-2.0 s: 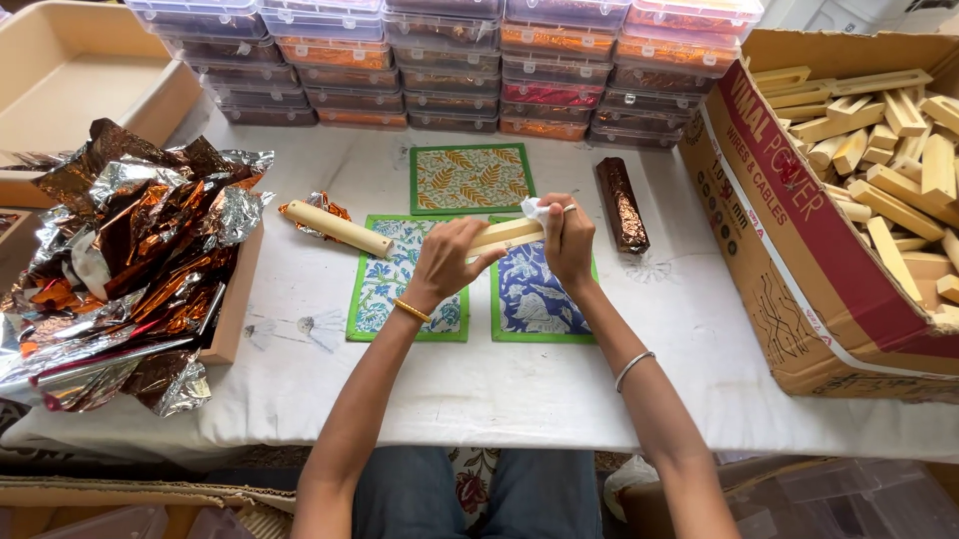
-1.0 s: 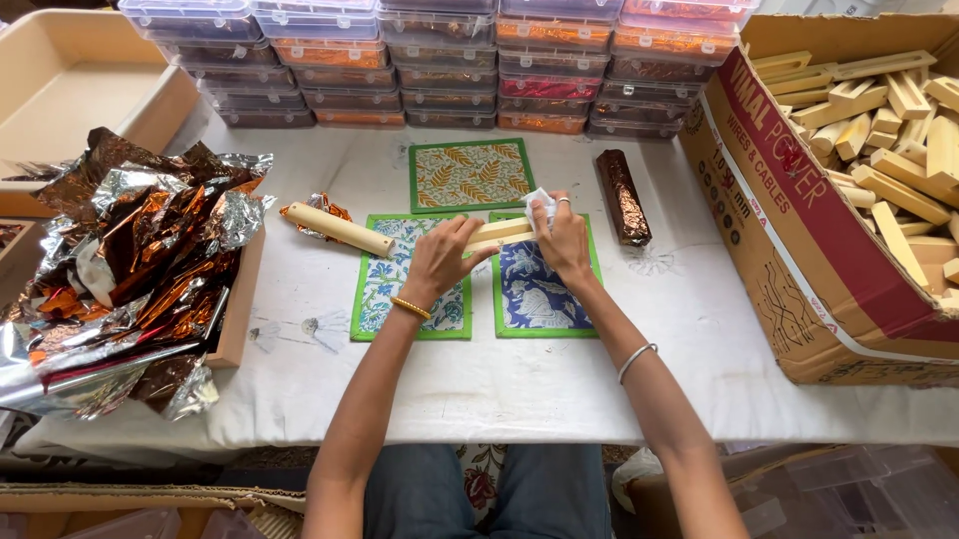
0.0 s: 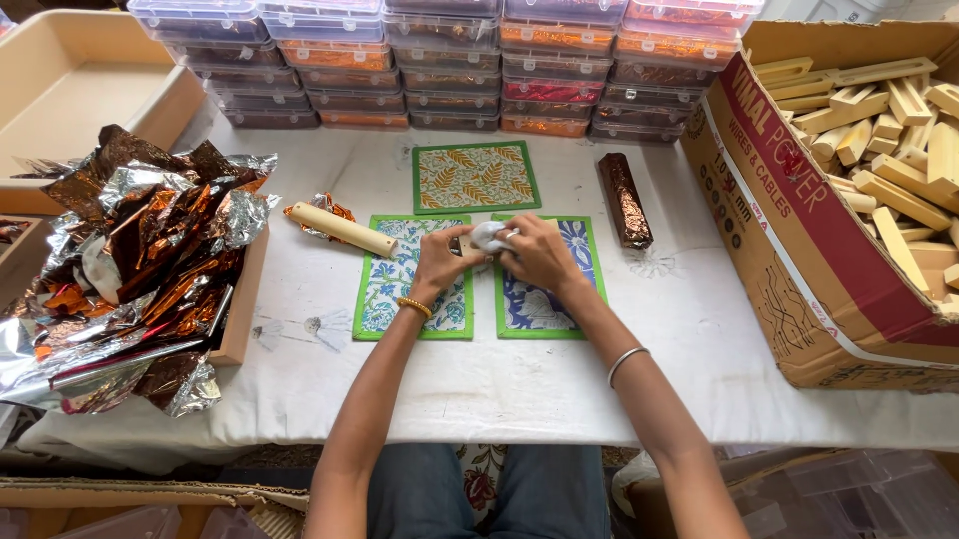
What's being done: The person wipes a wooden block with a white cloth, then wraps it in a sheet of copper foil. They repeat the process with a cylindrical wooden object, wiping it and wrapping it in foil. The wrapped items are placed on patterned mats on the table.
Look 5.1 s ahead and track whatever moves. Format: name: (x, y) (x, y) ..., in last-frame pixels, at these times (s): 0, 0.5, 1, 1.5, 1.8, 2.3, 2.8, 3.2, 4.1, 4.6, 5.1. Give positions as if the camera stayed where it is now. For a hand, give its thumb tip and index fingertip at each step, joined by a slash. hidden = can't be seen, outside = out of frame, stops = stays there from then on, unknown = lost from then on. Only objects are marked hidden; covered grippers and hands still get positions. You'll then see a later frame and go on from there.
white wiping cloth: (489, 235) (494, 231) (535, 224) (519, 230) (500, 231) (495, 236) (485, 240) (527, 221) (481, 240) (523, 220) (512, 227)
right hand: (507, 250)/(500, 234) (510, 243)/(501, 230) (547, 222)/(531, 219) (530, 231)/(513, 228) (521, 232)/(508, 226) (520, 237)/(502, 228) (505, 246)/(491, 235) (540, 229)/(530, 221) (503, 246)/(496, 232) (537, 229)/(529, 219) (530, 237)/(516, 225)

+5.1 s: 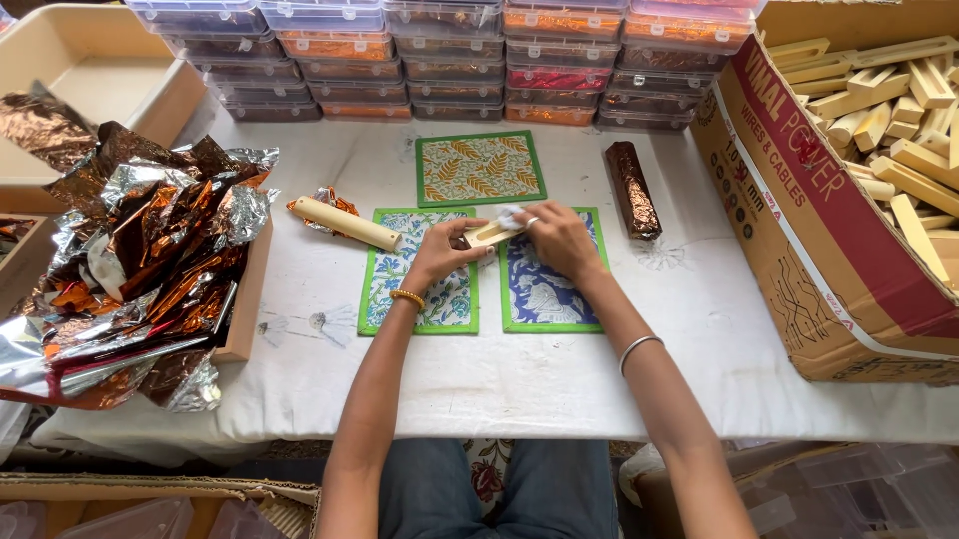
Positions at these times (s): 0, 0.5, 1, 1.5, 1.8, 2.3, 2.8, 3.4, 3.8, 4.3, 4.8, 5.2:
white wiping cloth: (512, 219) (486, 227) (478, 227) (491, 216) (522, 199) (527, 196) (471, 227) (465, 230) (533, 195) (496, 208) (473, 222) (532, 200)
left hand: (488, 252)/(487, 223) (484, 251)/(481, 224) (487, 252)/(481, 227) (485, 250)/(479, 229) (485, 248)/(480, 218) (484, 247)/(470, 208) (480, 250)/(472, 211) (476, 253)/(474, 211) (476, 249)/(473, 204) (479, 250)/(469, 203) (478, 245)/(469, 199) (491, 248)/(483, 216)
right hand: (530, 228)/(516, 217) (507, 236)/(496, 224) (504, 238)/(490, 227) (510, 236)/(486, 212) (532, 218)/(525, 193) (532, 220)/(525, 197) (493, 245)/(481, 221) (485, 247)/(473, 226) (534, 213)/(536, 195) (511, 221)/(498, 206) (485, 238)/(472, 217) (536, 218)/(538, 193)

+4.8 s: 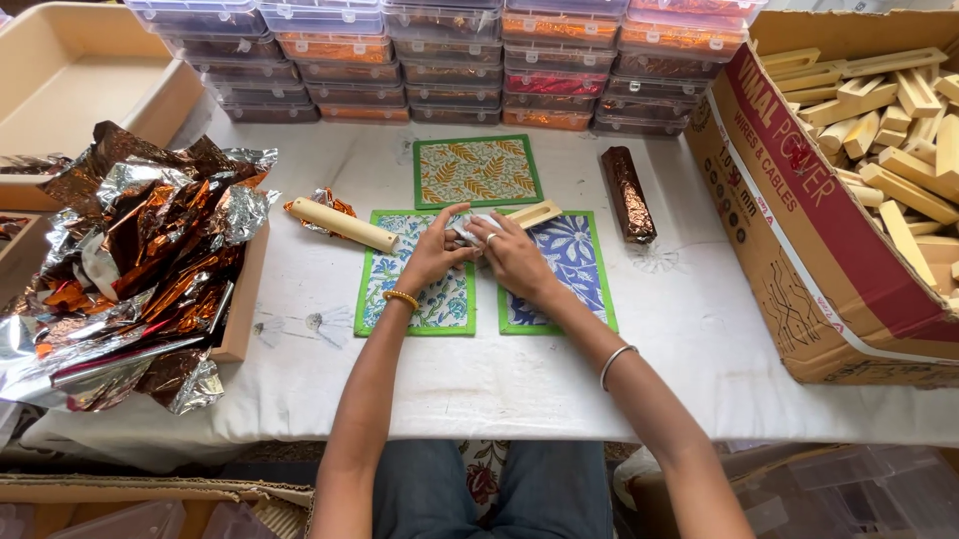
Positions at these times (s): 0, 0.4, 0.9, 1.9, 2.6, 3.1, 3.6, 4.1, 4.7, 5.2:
pale slotted wooden piece: (515, 222) (506, 224) (482, 197) (458, 176) (508, 185) (535, 198) (558, 249) (566, 227) (557, 228) (539, 223)
white wiping cloth: (472, 228) (530, 206) (573, 211) (544, 214) (548, 189) (520, 202) (604, 203) (569, 211) (604, 180) (581, 188)
left hand: (477, 251)/(467, 205) (490, 254)/(481, 222) (463, 220)/(454, 220) (446, 210)/(454, 214) (481, 220)/(491, 222) (513, 243)/(515, 241) (544, 273)/(528, 268) (538, 257)/(529, 260) (528, 246)/(520, 260) (519, 245)/(504, 237)
right hand: (483, 244)/(471, 223) (534, 224)/(536, 199) (581, 192)/(587, 186) (535, 239)/(554, 225) (576, 191)/(571, 191) (542, 203)/(532, 200) (613, 189)/(592, 195) (567, 195)/(560, 201) (605, 193)/(599, 178) (588, 186)/(585, 178)

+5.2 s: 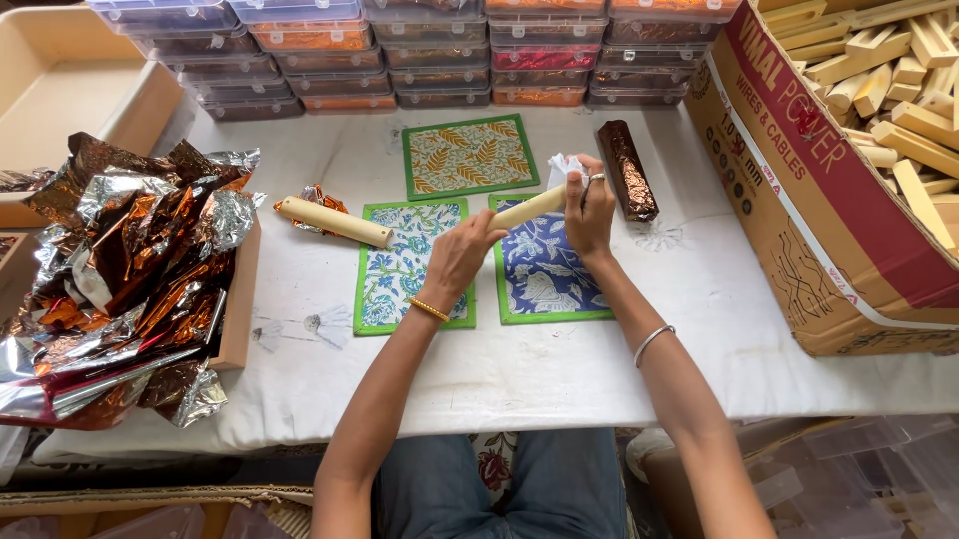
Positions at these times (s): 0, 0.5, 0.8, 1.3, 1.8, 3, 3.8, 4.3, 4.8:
pale slotted wooden piece: (527, 210) (512, 213) (521, 212) (517, 218) (545, 202) (559, 229) (550, 229) (550, 214) (554, 227)
white wiping cloth: (568, 171) (551, 174) (550, 200) (549, 199) (528, 188) (597, 204) (584, 202) (536, 229) (574, 208)
left hand: (508, 233)/(493, 226) (472, 207)/(483, 227) (495, 221)/(486, 201) (486, 211)/(483, 215) (526, 240)/(513, 211) (535, 264)/(529, 268) (529, 271)/(519, 264) (506, 250)/(507, 238) (513, 255)/(526, 237)
right hand: (575, 169)/(572, 160) (561, 173)/(556, 176) (565, 176)/(549, 186) (559, 184)/(553, 189) (571, 182)/(536, 178) (599, 158)/(599, 178) (595, 159)/(591, 176) (534, 190)/(540, 197) (583, 168)/(579, 184)

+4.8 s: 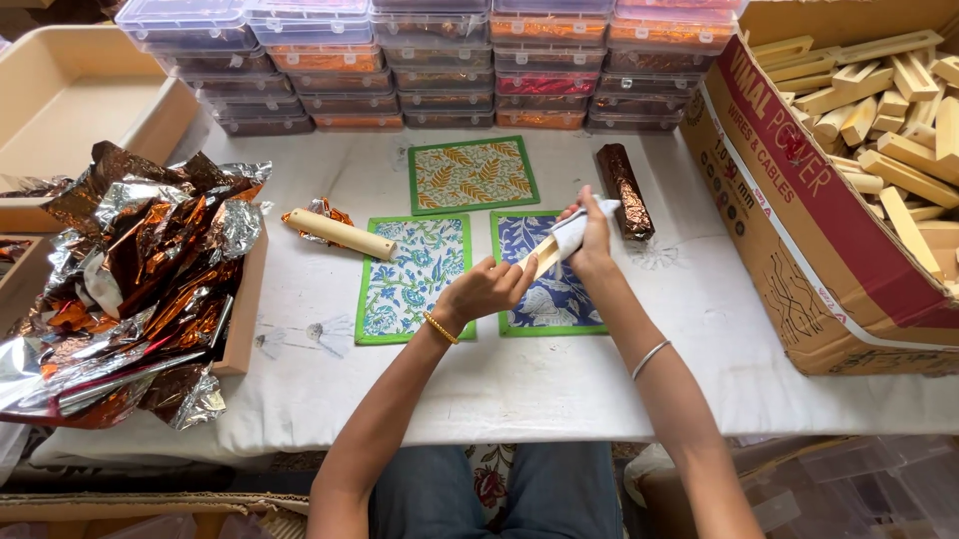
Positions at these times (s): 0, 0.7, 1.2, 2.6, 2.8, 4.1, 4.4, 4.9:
pale slotted wooden piece: (557, 244) (552, 224) (511, 241) (505, 243) (502, 245) (511, 238) (510, 244) (504, 240)
white wiping cloth: (577, 226) (544, 248) (526, 259) (522, 246) (523, 249) (545, 210) (540, 220) (534, 220)
left hand: (518, 271)/(531, 253) (528, 273)/(522, 269) (495, 236)/(506, 208) (501, 243)/(485, 263) (504, 249)/(474, 251) (497, 241)/(476, 247) (492, 242)/(491, 267) (486, 243)/(471, 248)
right hand: (587, 187)/(582, 202) (550, 195)/(548, 209) (494, 259)/(500, 256) (525, 233)/(528, 220) (522, 250)/(527, 223) (566, 190)/(557, 205) (557, 203)/(551, 214) (558, 195)/(549, 218)

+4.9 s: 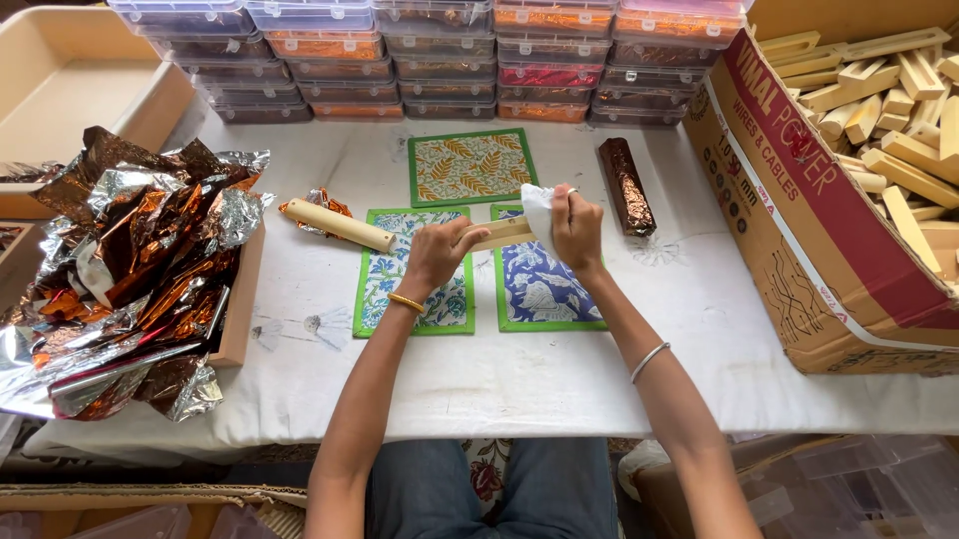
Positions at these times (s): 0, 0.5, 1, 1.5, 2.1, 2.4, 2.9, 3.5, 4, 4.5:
pale slotted wooden piece: (506, 232) (504, 238) (476, 203) (489, 235) (526, 208) (530, 201) (530, 200) (512, 213) (496, 193) (479, 214)
pale slotted wooden piece: (340, 226) (340, 226) (340, 226) (340, 226) (319, 213) (347, 198) (465, 231) (451, 212) (472, 219) (472, 225)
white wiping cloth: (538, 213) (534, 223) (542, 191) (542, 178) stops
small crumpled copper foil sheet: (324, 210) (324, 210) (324, 210) (324, 210) (331, 203) (362, 198) (489, 232) (480, 274) stops
left hand: (489, 235)/(473, 240) (490, 242)/(469, 249) (469, 221)/(446, 226) (484, 237)/(458, 215) (355, 229)/(321, 199) (349, 214)/(338, 191) (474, 242)/(475, 212) (435, 196)/(442, 180) (477, 217)/(460, 187) (482, 223)/(459, 192)
right hand: (562, 187)/(552, 210) (550, 201)/(546, 215) (578, 177)/(550, 191) (508, 234)/(513, 217) (515, 223)/(540, 209) (518, 216)/(544, 205) (511, 221)/(515, 218) (532, 209)/(496, 240) (506, 214)/(515, 186) (488, 240)/(491, 212)

